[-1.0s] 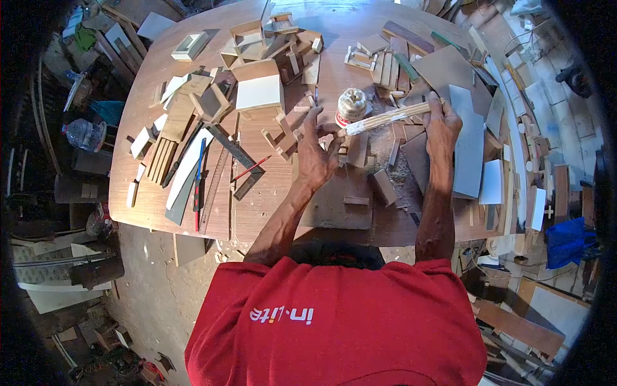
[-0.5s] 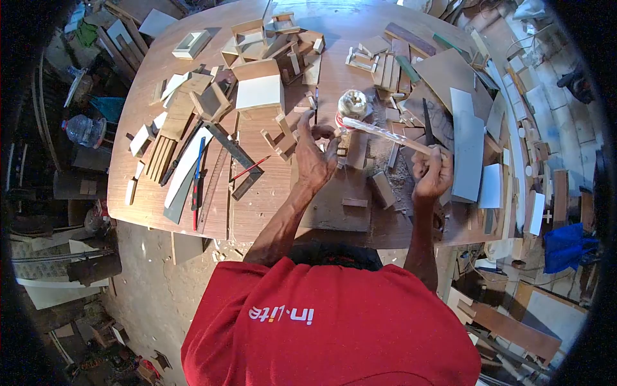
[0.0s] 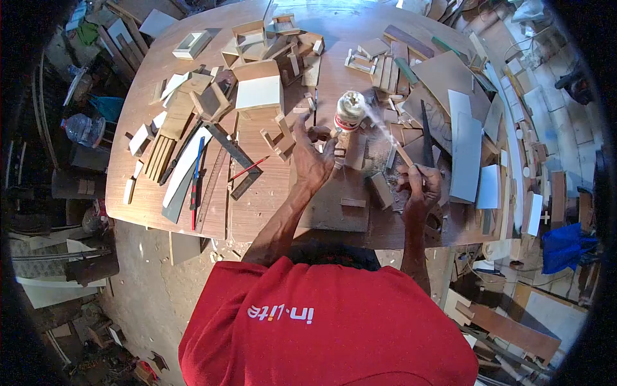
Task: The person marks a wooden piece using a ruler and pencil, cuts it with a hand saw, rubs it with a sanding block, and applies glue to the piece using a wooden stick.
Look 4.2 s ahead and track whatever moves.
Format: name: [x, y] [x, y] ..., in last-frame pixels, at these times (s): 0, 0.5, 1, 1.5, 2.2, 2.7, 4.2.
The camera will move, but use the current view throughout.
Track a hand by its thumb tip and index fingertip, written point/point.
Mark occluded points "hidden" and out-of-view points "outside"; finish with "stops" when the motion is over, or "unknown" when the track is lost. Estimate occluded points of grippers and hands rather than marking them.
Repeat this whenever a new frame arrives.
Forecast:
long wooden glue stick: [393, 141] [366, 154] [367, 156] [377, 151] [371, 154] [366, 155] [377, 152]
left hand: [332, 141]/[309, 113] [329, 140]/[308, 113] [330, 140]/[307, 114] [330, 142]/[305, 115] [330, 145]/[308, 116] [332, 144]/[307, 115] [330, 137]/[326, 124]
right hand: [417, 169]/[416, 168] [394, 185]/[395, 179] [393, 186]/[394, 175] [405, 181]/[405, 171] [405, 180]/[402, 173] [393, 185]/[393, 175] [401, 185]/[395, 181]

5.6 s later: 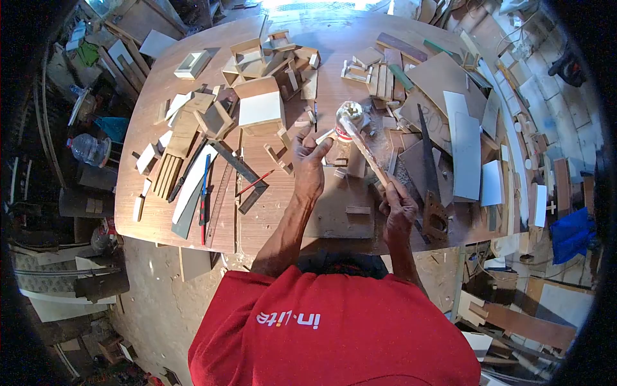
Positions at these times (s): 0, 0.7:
left hand: [330, 142]/[313, 125] [317, 140]/[320, 131]

